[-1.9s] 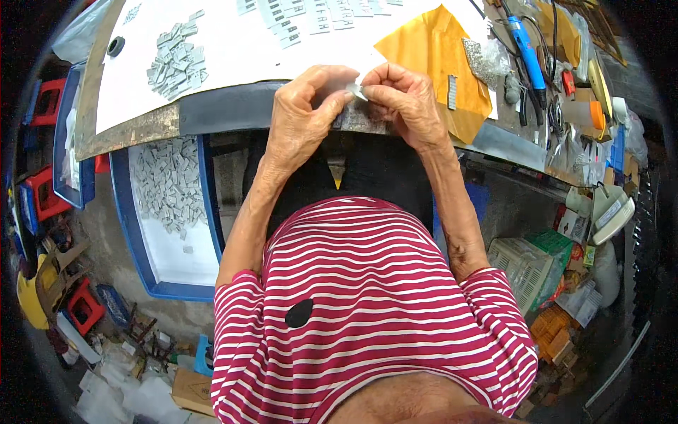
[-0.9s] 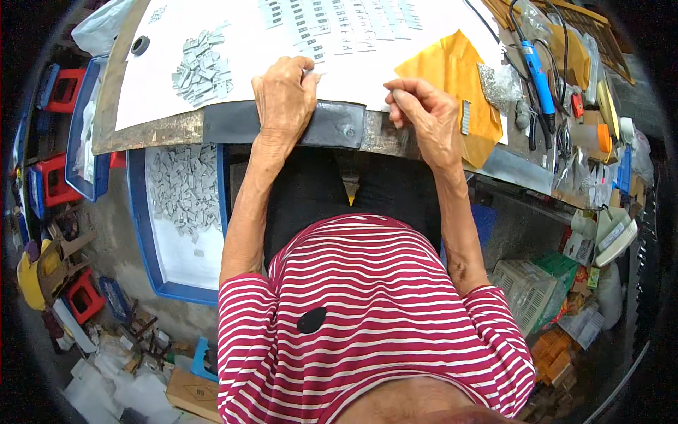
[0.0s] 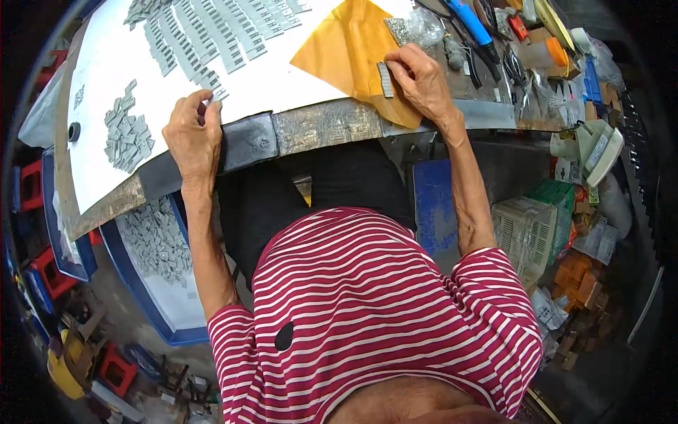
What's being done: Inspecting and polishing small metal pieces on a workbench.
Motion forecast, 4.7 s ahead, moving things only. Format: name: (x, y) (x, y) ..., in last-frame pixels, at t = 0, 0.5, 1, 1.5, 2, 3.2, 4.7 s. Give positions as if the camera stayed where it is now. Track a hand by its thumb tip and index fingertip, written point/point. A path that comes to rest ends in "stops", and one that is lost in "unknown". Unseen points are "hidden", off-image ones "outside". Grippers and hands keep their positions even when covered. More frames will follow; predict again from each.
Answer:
tiny metal clip: hidden (391, 57) (310, 76) (271, 102) (265, 110) (263, 108) (280, 117)
left hand: (213, 103)/(209, 95) (213, 104)/(210, 95) (242, 104)/(241, 92) (258, 102)/(259, 104) (249, 107)/(248, 109) (209, 124)/(205, 121) (261, 132)/(266, 127)
right hand: (393, 63)/(393, 59) (396, 58)/(394, 59) (321, 75)/(316, 80) (275, 99)/(275, 104) (266, 105)/(271, 108) (269, 106)/(268, 108) (286, 112)/(289, 118)

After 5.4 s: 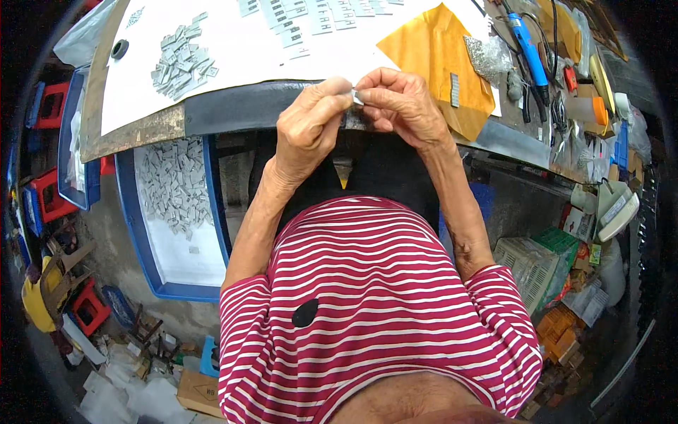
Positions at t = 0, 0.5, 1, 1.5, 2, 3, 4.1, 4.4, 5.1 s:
small grey rectangular piece: (356, 96) (354, 89) (281, 54) (254, 24) (252, 17) stops
left hand: (340, 105)/(349, 98) (348, 98)/(349, 81) (285, 53)/(279, 46) (254, 27)/(245, 23) (250, 22)/(246, 20) (186, 62)/(186, 56) (195, 71)/(195, 66) stops
right hand: (364, 92)/(358, 92) (363, 85)/(360, 85) (359, 59)/(347, 63) (391, 79)/(380, 76) (471, 76)/(463, 70) (462, 77)/(460, 74) (458, 74)/(461, 71) (465, 73)/(463, 75) (421, 80)/(410, 76)

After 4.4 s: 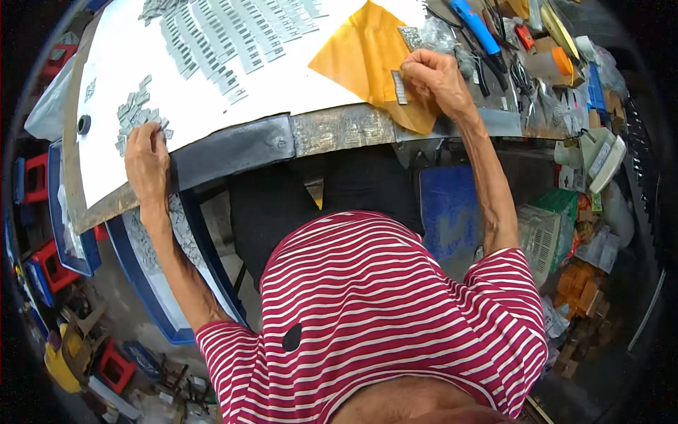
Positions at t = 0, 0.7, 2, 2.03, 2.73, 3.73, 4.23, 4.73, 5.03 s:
small grey rectangular piece: hidden (154, 130) (296, 121) (296, 121) (287, 121) (293, 127) (294, 127) (285, 122) (253, 107)
tiny metal clip: hidden (342, 90) (297, 111) (298, 111) (295, 118) hidden hidden hidden hidden
left hand: (155, 135)/(153, 126) (156, 132)/(154, 126) (291, 130)/(295, 107) (294, 132)/(298, 107) (272, 115)/(275, 117) (281, 122)/(284, 127) (282, 122)/(285, 124) (281, 134)/(277, 116) (247, 119)/(240, 107)
right hand: (405, 65)/(404, 68) (355, 89)/(345, 88) (305, 111)/(299, 107) (306, 110)/(300, 106) (303, 118)/(297, 115) (302, 128)/(299, 120) (300, 125)/(298, 121) (293, 115)/(291, 114) (262, 99)/(256, 100)

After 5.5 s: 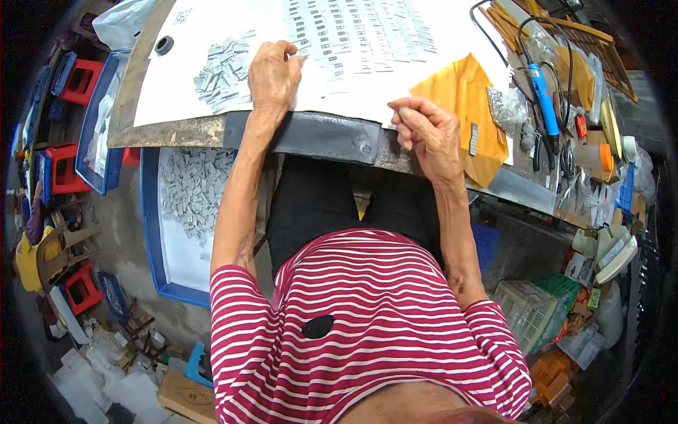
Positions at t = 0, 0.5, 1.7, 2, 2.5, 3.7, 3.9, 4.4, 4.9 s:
small grey rectangular piece: hidden hidden (262, 93) (260, 92) (261, 95) (333, 107) (337, 110) (349, 114) (384, 127)
left hand: (300, 58)/(292, 51) (294, 56)/(287, 49) (243, 86)/(247, 76) (256, 92)/(258, 83) (258, 94)/(250, 90) (323, 109)/(326, 102) (326, 112)/(329, 104) (340, 116)/(344, 109) (379, 120)/(382, 118)
right hand: (406, 110)/(393, 106) (481, 126)/(470, 119) (479, 127)/(481, 124) (483, 123)/(486, 120) (454, 116)/(447, 116) (482, 125)/(485, 124) (479, 126)/(483, 125) (484, 129)/(482, 131) (422, 124)/(417, 121)

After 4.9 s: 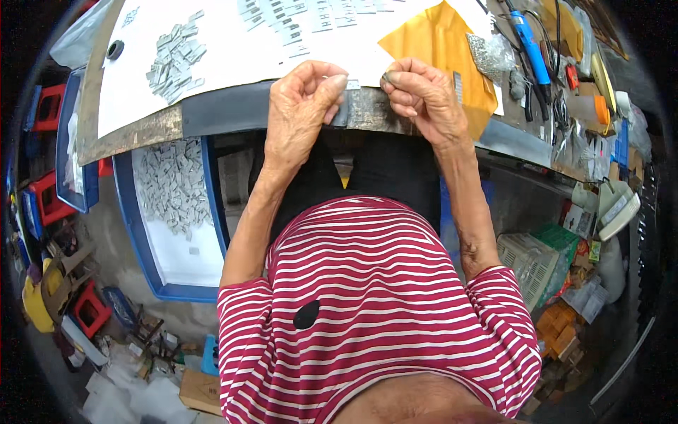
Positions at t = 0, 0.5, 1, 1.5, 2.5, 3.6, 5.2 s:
small grey rectangular piece: (352, 84) (354, 82) (355, 86) (356, 90) (358, 95) (275, 45) (256, 28)
tiny metal clip: (386, 77) (366, 80) (370, 82) (365, 89) hidden hidden hidden
left hand: (345, 77)/(349, 75) (346, 86)/(350, 74) (350, 91)/(351, 82) (351, 90)/(354, 79) (353, 94)/(356, 85) (277, 46)/(271, 39) (253, 28)/(252, 26)
right hand: (396, 76)/(391, 73) (373, 80)/(370, 76) (378, 82)/(373, 78) (373, 92)/(369, 84) (369, 93)/(366, 89) (372, 69)/(359, 70) (409, 104)/(400, 100)

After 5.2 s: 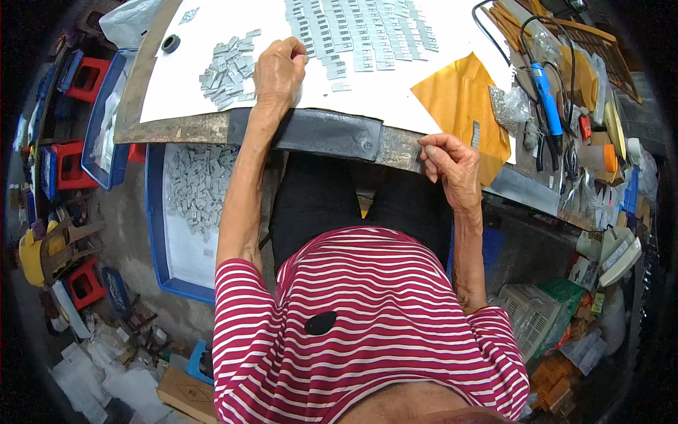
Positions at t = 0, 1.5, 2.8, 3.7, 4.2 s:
small grey rectangular piece: hidden (248, 89) (316, 115) (343, 133) (348, 135)
left hand: (301, 57)/(300, 55) (245, 96)/(240, 91) (312, 118)/(320, 103) (337, 136)/(347, 125) (342, 138)/(351, 128)
right hand: (430, 148)/(422, 143) (496, 129)/(492, 125) (481, 123)/(481, 120) stops

